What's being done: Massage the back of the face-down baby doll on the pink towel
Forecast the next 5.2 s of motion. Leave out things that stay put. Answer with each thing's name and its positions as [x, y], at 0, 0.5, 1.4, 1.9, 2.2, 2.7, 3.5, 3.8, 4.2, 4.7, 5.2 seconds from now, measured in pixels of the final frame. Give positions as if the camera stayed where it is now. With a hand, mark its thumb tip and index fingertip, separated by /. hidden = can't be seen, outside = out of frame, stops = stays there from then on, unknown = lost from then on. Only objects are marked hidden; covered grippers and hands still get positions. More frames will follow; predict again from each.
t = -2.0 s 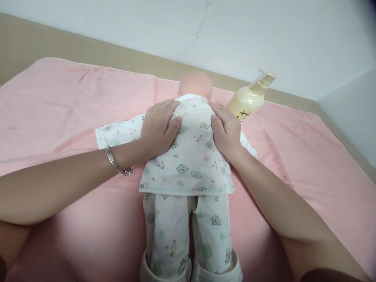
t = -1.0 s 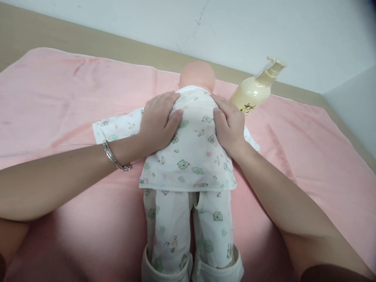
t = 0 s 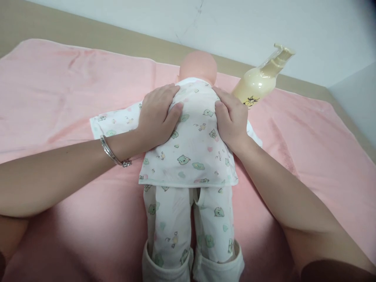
right hand: [218, 101]/[203, 93] [218, 99]/[203, 97] [221, 104]/[213, 111] [221, 104]/[213, 111] [221, 104]/[215, 112] [221, 103]/[213, 111] [222, 104]/[223, 111] [221, 104]/[224, 111] [222, 105]/[224, 111] [222, 105]/[221, 112] [221, 104]/[209, 107]

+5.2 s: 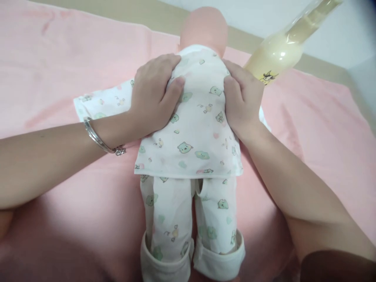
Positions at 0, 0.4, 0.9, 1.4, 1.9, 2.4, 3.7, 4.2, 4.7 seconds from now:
left hand: [180, 80]/[190, 64] [180, 79]/[186, 62] [180, 79]/[184, 62] [181, 79]/[187, 64] [179, 81]/[185, 65] [182, 71]/[185, 76] unknown
right hand: [230, 81]/[214, 86] [230, 79]/[209, 76] [229, 80]/[209, 79] [230, 80]/[212, 84] [231, 81]/[230, 91] [231, 80]/[227, 90] unknown

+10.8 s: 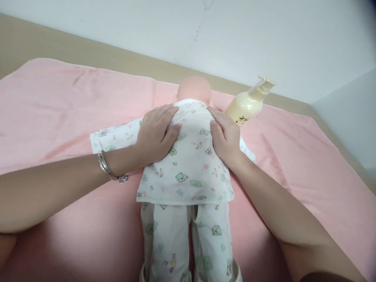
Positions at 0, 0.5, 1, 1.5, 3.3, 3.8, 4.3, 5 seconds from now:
right hand: [212, 121]/[199, 110] [213, 121]/[200, 110] [213, 121]/[201, 109] [214, 121]/[200, 109] [214, 122]/[200, 112] [215, 122]/[199, 117] [213, 119]/[200, 123] [213, 120]/[198, 118]

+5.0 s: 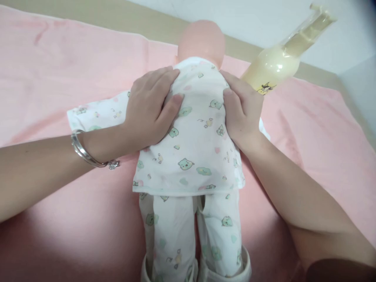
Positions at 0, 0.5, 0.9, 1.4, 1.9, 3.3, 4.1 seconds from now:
right hand: [226, 89]/[205, 86] [228, 88]/[208, 78] [228, 91]/[207, 86] [228, 90]/[208, 80] [230, 86]/[209, 88] [229, 91]/[210, 79] [230, 94]/[207, 84]

